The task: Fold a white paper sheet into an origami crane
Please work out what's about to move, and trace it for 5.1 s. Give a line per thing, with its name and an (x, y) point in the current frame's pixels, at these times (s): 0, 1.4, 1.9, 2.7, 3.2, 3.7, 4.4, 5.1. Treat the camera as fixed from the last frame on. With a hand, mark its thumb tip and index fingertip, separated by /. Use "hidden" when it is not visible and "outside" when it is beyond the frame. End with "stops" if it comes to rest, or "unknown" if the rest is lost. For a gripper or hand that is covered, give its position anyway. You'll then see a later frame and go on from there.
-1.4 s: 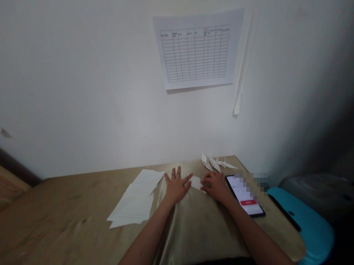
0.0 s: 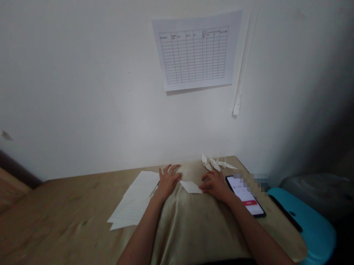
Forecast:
white folded origami paper: (191, 187) (192, 184) (191, 184) (191, 184) (191, 184) (191, 184) (192, 184) (193, 176)
left hand: (178, 178)/(180, 178) (185, 185)/(185, 175) (184, 182)/(180, 170) (195, 189)/(194, 178) (188, 185)/(186, 176) (184, 183)/(181, 174) (183, 184)/(184, 180) (183, 178)/(183, 175)
right hand: (204, 191)/(200, 189) (200, 188)/(199, 188) (201, 188)/(199, 189) (201, 187)/(200, 188) (200, 187)/(200, 188) (201, 187)/(200, 188) (203, 187)/(200, 184) (206, 181)/(206, 182)

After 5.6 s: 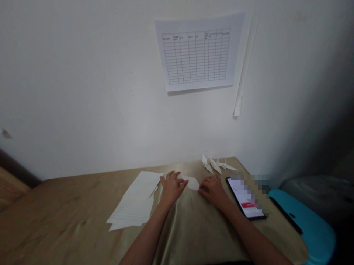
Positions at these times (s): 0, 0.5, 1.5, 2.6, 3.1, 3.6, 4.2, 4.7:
left hand: (187, 181)/(186, 183) (192, 190)/(194, 183) (192, 187)/(190, 187) (190, 195)/(193, 192) (194, 200)/(194, 196) (194, 198)/(195, 196) (194, 189)/(194, 187) (193, 192)/(193, 187)
right hand: (201, 190)/(200, 190) (204, 190)/(197, 186) (203, 191)/(195, 185) (204, 192)/(198, 192) (203, 194)/(200, 195) (200, 199)/(200, 195) (203, 192)/(199, 189) (204, 191)/(200, 190)

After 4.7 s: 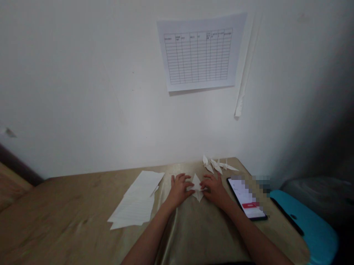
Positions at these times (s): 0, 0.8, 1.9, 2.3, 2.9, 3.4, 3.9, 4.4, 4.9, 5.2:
left hand: (194, 192)/(194, 187) (192, 185)/(193, 185) (192, 189)/(194, 182) (192, 189)/(194, 182) (193, 187)/(193, 186) (192, 189)/(193, 184) (193, 189)/(194, 184) stops
right hand: (205, 191)/(201, 190) (202, 183)/(200, 184) (203, 186)/(200, 180) (203, 188)/(200, 182) (201, 185)/(201, 182) (204, 187)/(201, 182) (206, 188)/(201, 181) (205, 189)/(201, 183) stops

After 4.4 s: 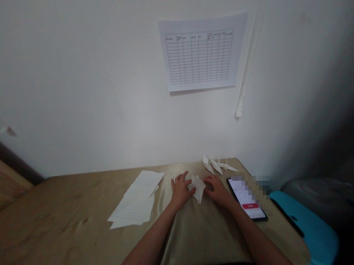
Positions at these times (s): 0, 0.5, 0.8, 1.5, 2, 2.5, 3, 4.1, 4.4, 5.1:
white folded origami paper: (199, 188) (198, 188) (198, 188) (197, 187) (197, 188) (197, 188) (197, 193) (195, 194) stops
left hand: (194, 190)/(193, 186) (194, 190)/(194, 185) (195, 190)/(195, 184) (201, 200)/(194, 181) (201, 205)/(195, 181) (201, 202)/(195, 182) (194, 185)/(195, 182) (193, 179)/(194, 178) (197, 186)/(195, 183) (196, 184)/(194, 184)
right hand: (205, 189)/(201, 183) (204, 190)/(202, 184) (203, 191)/(202, 185) (202, 190)/(202, 185) (202, 187)/(202, 185) (204, 186)/(202, 185) (202, 189)/(200, 189) stops

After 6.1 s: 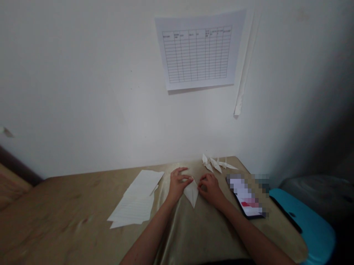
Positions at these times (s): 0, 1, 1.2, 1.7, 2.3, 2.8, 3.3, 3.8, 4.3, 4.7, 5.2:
left hand: (191, 179)/(191, 179) (193, 179)/(191, 179) (192, 179)/(191, 179) (194, 179)/(192, 179) (195, 180)/(192, 180) (194, 180)/(192, 180) (192, 182)/(191, 180) (189, 189)/(189, 186) (190, 189)/(191, 187) (192, 190)/(191, 189) (193, 191)/(191, 189)
right hand: (199, 188)/(198, 188) (199, 188)/(198, 188) (199, 188)/(198, 188) (200, 188)/(197, 188) (199, 193)/(198, 191) (194, 209)/(197, 189) (199, 190)/(198, 190) (203, 188)/(203, 188) stops

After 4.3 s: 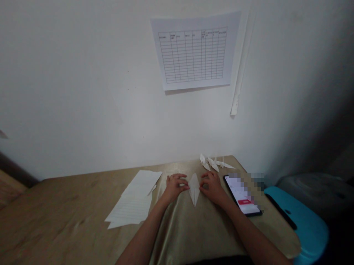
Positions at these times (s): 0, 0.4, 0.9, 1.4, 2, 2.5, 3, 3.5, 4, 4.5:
white folded origami paper: (194, 189) (194, 189) (195, 190) (195, 189) (195, 189) (193, 187) (192, 182) (191, 182) stops
left hand: (188, 188)/(189, 186) (190, 189)/(189, 188) (191, 190)/(189, 189) (191, 190)/(189, 186) (191, 191)/(189, 186) (189, 189)/(186, 188) (188, 185)/(188, 181) (191, 191)/(196, 182) (192, 189)/(194, 180) (185, 180)/(188, 175)
right hand: (200, 188)/(200, 188) (200, 187)/(200, 187) (199, 187)/(200, 187) (192, 191)/(199, 186) (196, 203)/(199, 186) (198, 195)/(197, 184) (200, 188)/(197, 186) stops

